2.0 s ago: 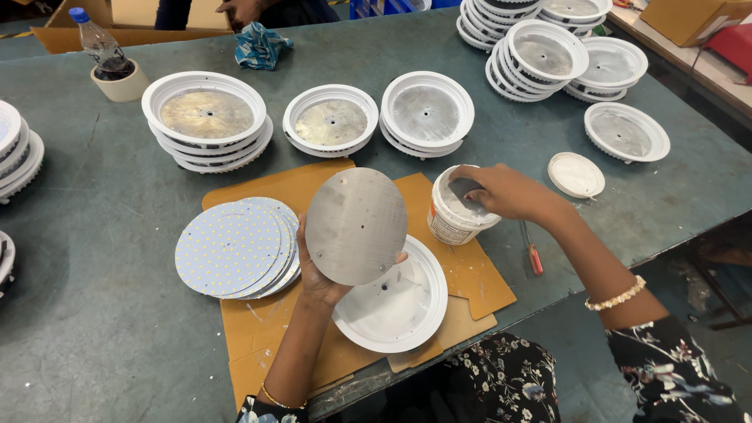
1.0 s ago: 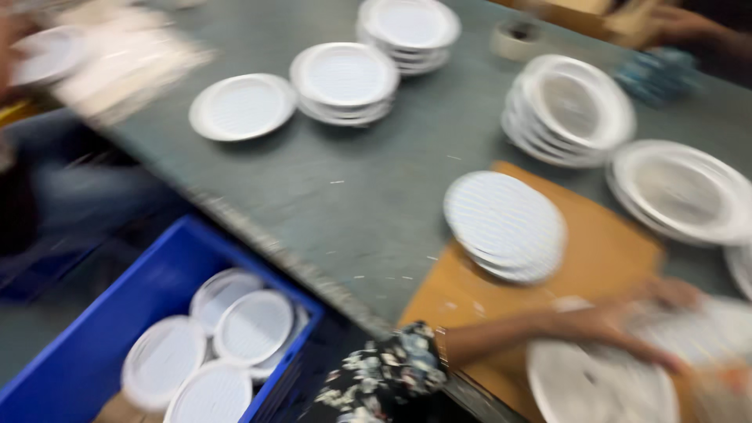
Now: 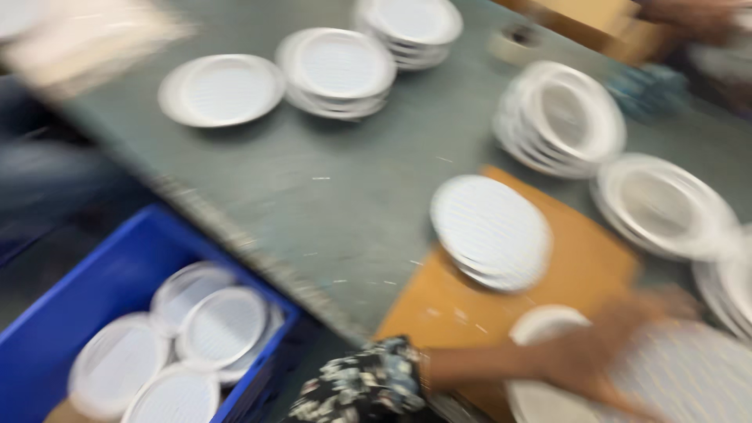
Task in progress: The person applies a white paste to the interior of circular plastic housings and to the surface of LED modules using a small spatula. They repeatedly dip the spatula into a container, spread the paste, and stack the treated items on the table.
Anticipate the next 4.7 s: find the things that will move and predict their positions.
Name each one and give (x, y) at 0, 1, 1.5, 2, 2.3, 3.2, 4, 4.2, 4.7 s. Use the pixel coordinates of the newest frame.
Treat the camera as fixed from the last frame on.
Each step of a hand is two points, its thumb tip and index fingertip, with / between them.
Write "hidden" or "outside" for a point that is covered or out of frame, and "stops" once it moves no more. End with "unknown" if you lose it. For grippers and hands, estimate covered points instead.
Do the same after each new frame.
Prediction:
round LED board with metal back: (687, 378) (645, 328) (624, 285) (612, 271) (601, 253) (611, 256) (661, 322) (633, 314) (591, 269)
red-handled screwdriver: hidden outside (687, 415) (669, 377) (658, 339) outside outside stops
left hand: (654, 390)/(664, 317) (622, 316)/(619, 314) (606, 284)/(602, 274) (598, 277)/(592, 269) (586, 265)/(582, 259) (572, 245)/(565, 239) (622, 297)/(637, 281) (580, 255)/(655, 287) (539, 222)/(605, 240)

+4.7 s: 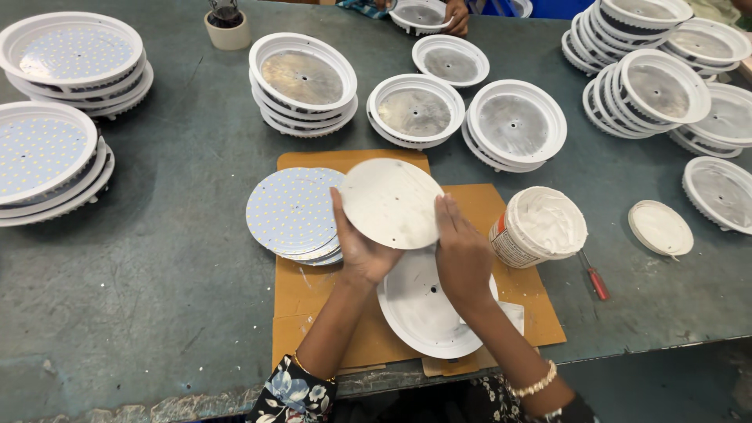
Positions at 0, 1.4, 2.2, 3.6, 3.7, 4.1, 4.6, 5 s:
round LED board with metal back: (394, 203) (411, 217) (428, 208) (439, 231) (440, 233) (438, 232) (435, 234) (440, 238)
flat metal spatula: (508, 316) (508, 316) (511, 285) (483, 205) (475, 204) (451, 242) (438, 257) (470, 243)
left hand: (332, 191)/(390, 173) (391, 217)/(404, 180) (385, 206)/(415, 186) (400, 221)/(437, 215) (401, 221)/(438, 216) (398, 219)/(438, 224) (396, 215)/(433, 221) (399, 212)/(442, 214)
right hand: (450, 232)/(442, 199) (449, 232)/(451, 201) (525, 290)/(519, 287) (485, 217)/(480, 194) (480, 212)/(473, 188) (463, 256)/(453, 227) (441, 262)/(434, 235) (464, 247)/(459, 224)

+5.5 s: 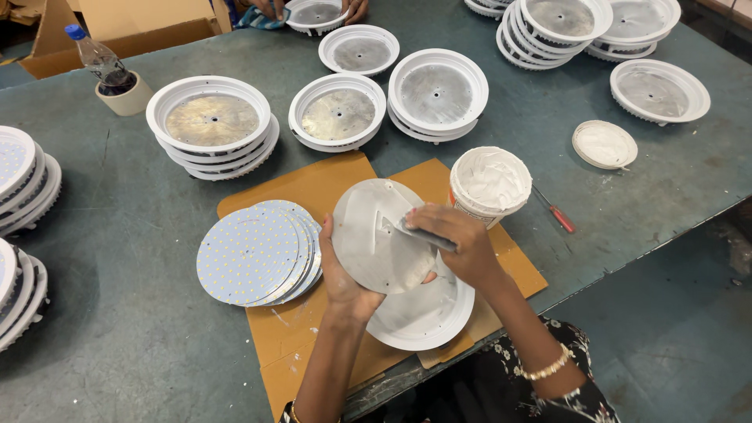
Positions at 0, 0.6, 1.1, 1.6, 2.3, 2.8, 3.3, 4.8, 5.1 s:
round LED board with metal back: (384, 235) (374, 226) (369, 228) (373, 230) (369, 228) (375, 234) (381, 234) (387, 232) (390, 232)
flat metal spatula: (425, 235) (418, 231) (394, 288) (411, 243) (398, 226) (401, 279) (401, 289) (409, 197) (428, 219)
left hand: (325, 219)/(375, 202) (338, 239)/(368, 216) (340, 247)/(377, 228) (343, 247)/(367, 224) (351, 247)/(360, 214) (330, 239)/(367, 220) (341, 234)/(373, 216) (348, 233)/(378, 213) (349, 232)/(382, 214)
right hand: (431, 237)/(411, 218) (417, 235)/(410, 214) (403, 294)/(391, 265) (405, 249)/(401, 233) (388, 238)/(382, 223) (411, 276)/(386, 259) (406, 286)/(389, 265) (417, 207)/(409, 189) (422, 220)/(413, 204)

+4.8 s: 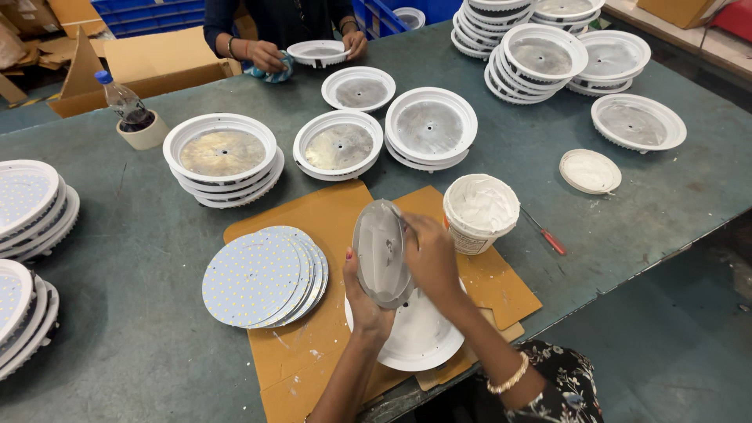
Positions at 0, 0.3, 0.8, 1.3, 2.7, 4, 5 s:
round LED board with metal back: (383, 254) (386, 254) (392, 254) (439, 302) outside hidden hidden
white round lamp housing: (408, 309) (408, 309) (408, 309) (408, 309) outside hidden hidden
white round lamp housing: (220, 148) (220, 148) (220, 148) (220, 148) (220, 148) (277, 199) (389, 326)
flat metal spatula: (403, 221) (421, 241) (418, 300) (533, 260) (521, 260) (564, 251) (483, 199)
left hand: (346, 255)/(375, 237) (347, 254)/(379, 237) (340, 250)/(379, 228) (463, 348)/(450, 292) outside (263, 247)/(242, 225) (342, 338)/(329, 317)
right hand: (411, 230)/(403, 213) (416, 241)/(407, 227) (433, 299)/(421, 273) (533, 260)/(531, 253) (522, 257)/(527, 255) (561, 248)/(564, 233) (487, 206)/(474, 202)

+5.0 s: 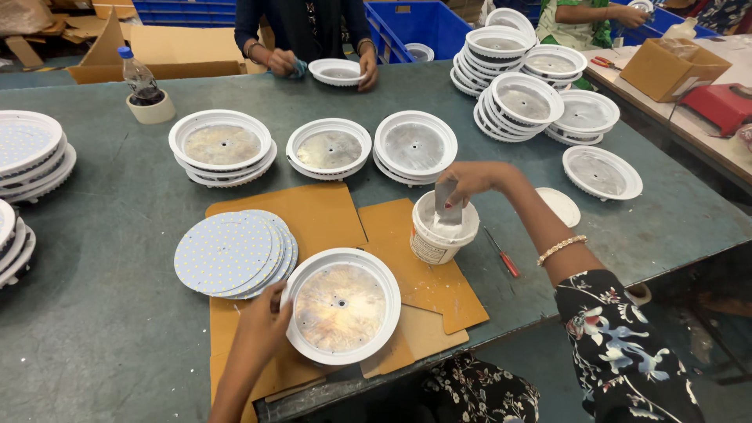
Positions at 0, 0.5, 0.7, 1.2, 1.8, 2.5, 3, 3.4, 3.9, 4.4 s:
white round lamp housing: (341, 305) (352, 289) (351, 290) (353, 284) stops
flat metal spatula: (448, 202) (443, 208) (447, 193) (433, 198) (357, 268) (365, 248) (329, 283) (369, 309) (377, 299) (335, 285)
left hand: (292, 304)/(284, 284) (317, 256)/(308, 270) (315, 252)/(302, 272) (313, 244)/(310, 266) (307, 245)/(301, 268) (312, 244)/(311, 264) (313, 246)/(308, 268) stops
right hand: (450, 209)/(440, 204) (438, 211)/(435, 200) (441, 196)/(443, 186) (435, 205)/(437, 190) (378, 302)/(356, 273) (362, 244)/(373, 252) (343, 290)/(318, 274) (393, 309)/(362, 300) (381, 304)/(375, 293) (328, 288)/(336, 290)

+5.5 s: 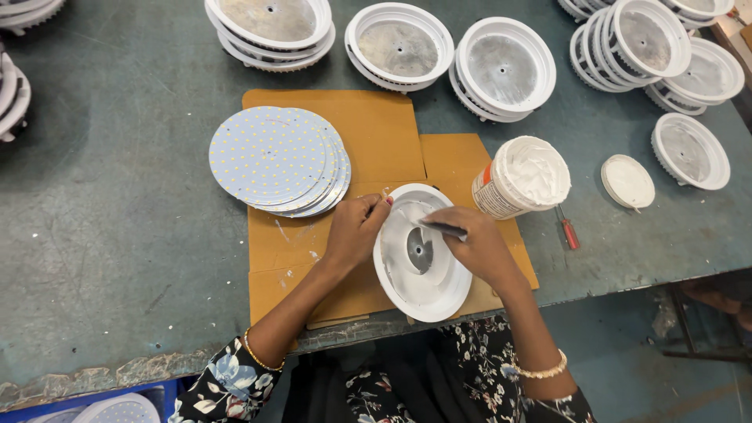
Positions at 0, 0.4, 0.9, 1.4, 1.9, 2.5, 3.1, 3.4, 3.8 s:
flat metal spatula: (441, 228) (449, 263) (420, 280) (401, 235) (463, 263) (426, 237) (451, 251) (436, 264) (445, 215)
right hand: (446, 236)/(429, 219) (452, 271)/(438, 257) (428, 284)/(410, 263) (412, 246)/(393, 227) (471, 280)/(450, 260) (425, 250)/(416, 228) (449, 261)/(436, 245) (439, 273)/(428, 256) (447, 218)/(438, 204)

